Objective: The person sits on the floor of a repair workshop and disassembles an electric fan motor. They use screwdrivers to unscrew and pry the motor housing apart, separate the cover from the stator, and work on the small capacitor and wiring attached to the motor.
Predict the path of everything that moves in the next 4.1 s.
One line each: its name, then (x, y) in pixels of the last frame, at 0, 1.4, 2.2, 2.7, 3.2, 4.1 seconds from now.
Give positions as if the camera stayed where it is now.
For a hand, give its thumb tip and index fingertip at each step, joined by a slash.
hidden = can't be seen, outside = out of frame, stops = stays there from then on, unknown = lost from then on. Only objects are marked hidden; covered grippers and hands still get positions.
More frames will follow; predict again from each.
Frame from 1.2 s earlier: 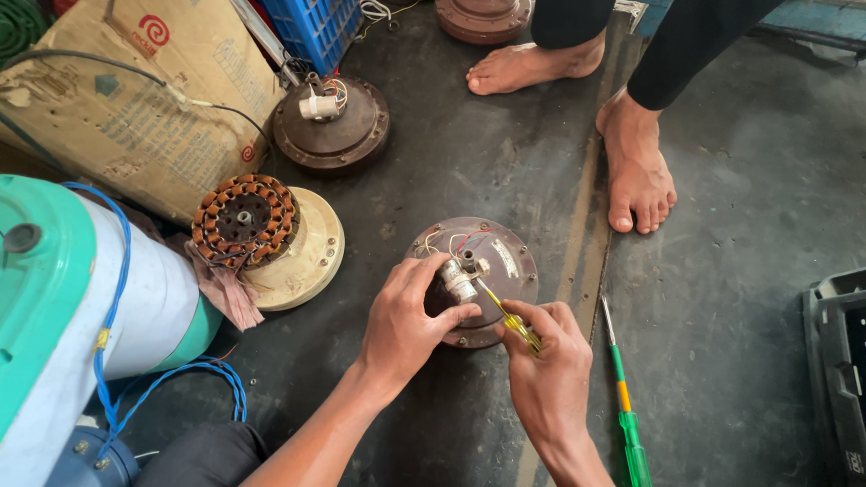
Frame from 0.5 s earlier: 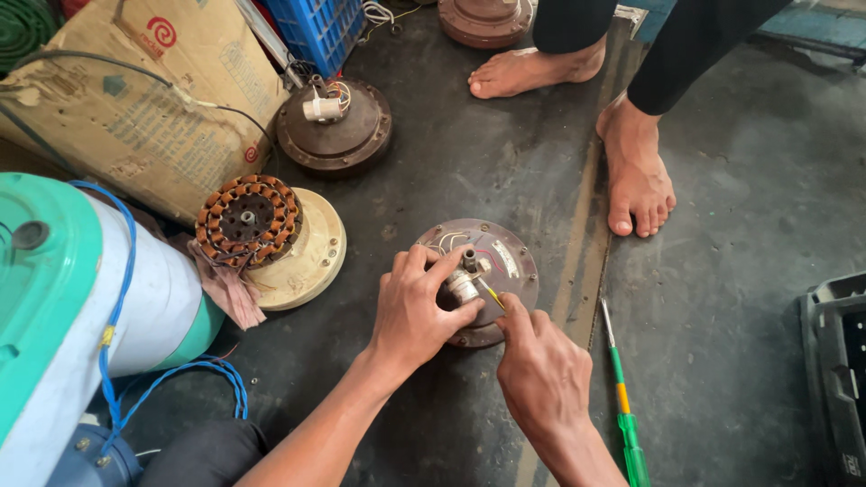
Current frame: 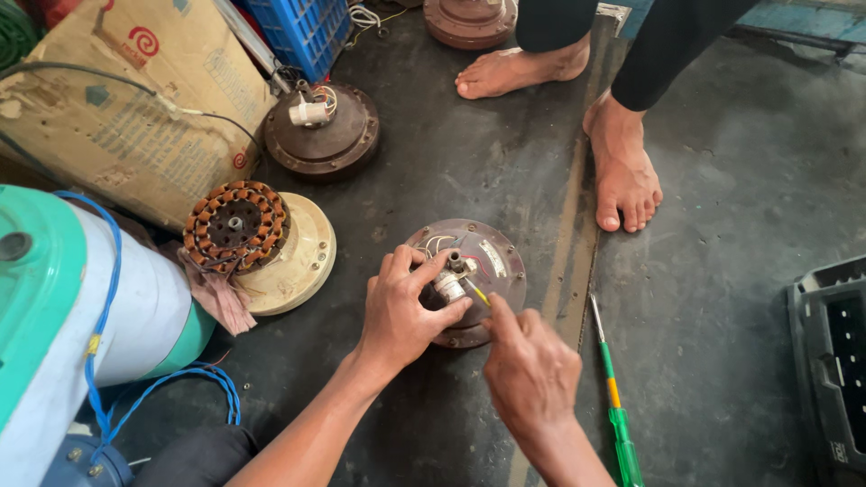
right hand: (491, 318)/(495, 296) (488, 315)/(498, 301) (498, 324)/(500, 301) (486, 309)/(480, 311) (484, 312)/(475, 306) (485, 318)/(491, 304)

